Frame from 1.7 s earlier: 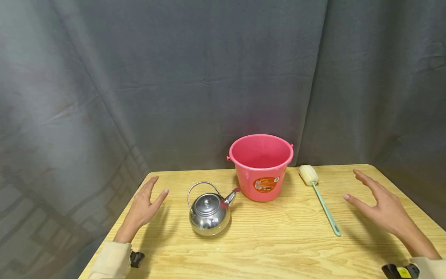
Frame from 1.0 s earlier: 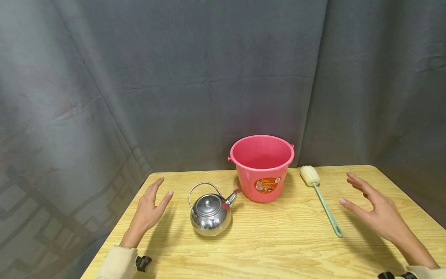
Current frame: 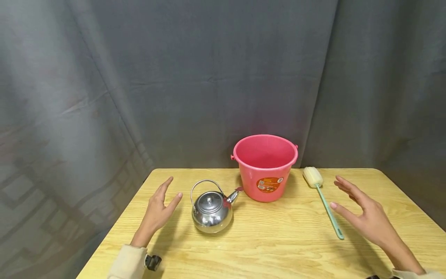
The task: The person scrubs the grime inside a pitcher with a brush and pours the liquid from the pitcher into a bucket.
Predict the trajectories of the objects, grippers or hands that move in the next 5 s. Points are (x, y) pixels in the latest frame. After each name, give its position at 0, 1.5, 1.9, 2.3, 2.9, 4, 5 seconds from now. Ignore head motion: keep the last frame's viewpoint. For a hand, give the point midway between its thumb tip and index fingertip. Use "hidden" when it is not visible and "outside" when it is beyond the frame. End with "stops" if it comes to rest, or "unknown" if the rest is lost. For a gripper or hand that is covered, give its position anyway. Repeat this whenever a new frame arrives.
left hand: (176, 187) (191, 192) (195, 193) (198, 196) (201, 198) (205, 203) (208, 205)
right hand: (340, 193) (325, 198) (324, 198) (320, 199) (316, 200) (306, 205) (296, 208)

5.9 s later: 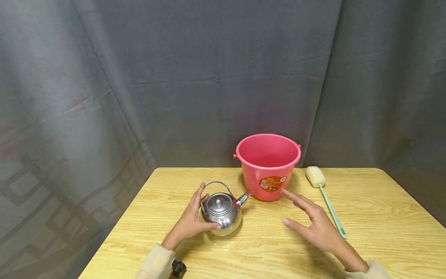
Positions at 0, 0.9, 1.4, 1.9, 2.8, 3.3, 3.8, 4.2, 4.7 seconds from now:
right hand: (287, 207) (273, 208) (264, 207) (257, 205) (242, 203) (235, 202) (230, 202) (225, 201) (223, 199)

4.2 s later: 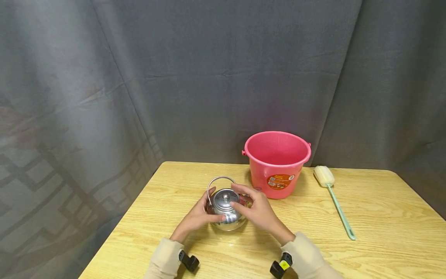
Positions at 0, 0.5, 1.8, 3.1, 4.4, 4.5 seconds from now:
left hand: (222, 203) (222, 206) (216, 194) stops

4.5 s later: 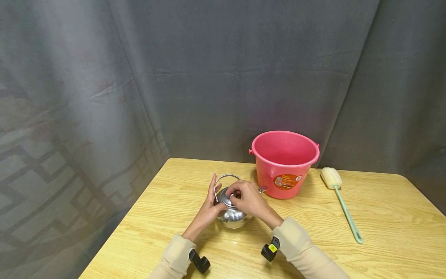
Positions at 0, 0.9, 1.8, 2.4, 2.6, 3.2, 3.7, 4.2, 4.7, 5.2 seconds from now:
round steel teapot lid: (232, 198) (232, 197) (245, 197) (258, 198) (262, 199) (274, 206) (278, 208) (279, 210) stops
right hand: (232, 198) (232, 195) (247, 195) (261, 197) (265, 199) (275, 206) (279, 207) (280, 210) stops

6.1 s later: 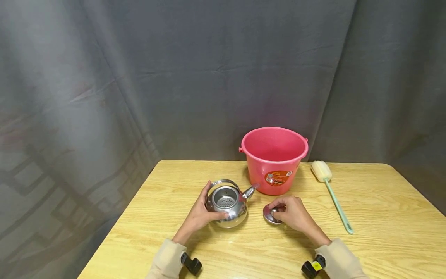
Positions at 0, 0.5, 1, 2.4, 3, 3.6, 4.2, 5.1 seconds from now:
right hand: (275, 213) (275, 213) (275, 214) (274, 216) (273, 216) (271, 212) (271, 206) (262, 201)

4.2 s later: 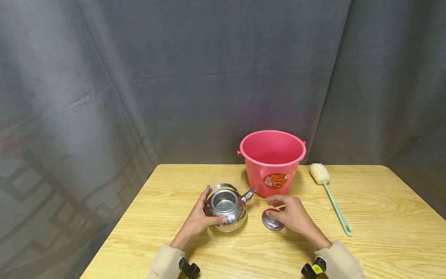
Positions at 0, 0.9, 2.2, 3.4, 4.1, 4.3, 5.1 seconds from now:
right hand: (270, 209) (261, 204) (242, 205) (229, 212) (229, 212) (228, 212) (226, 214)

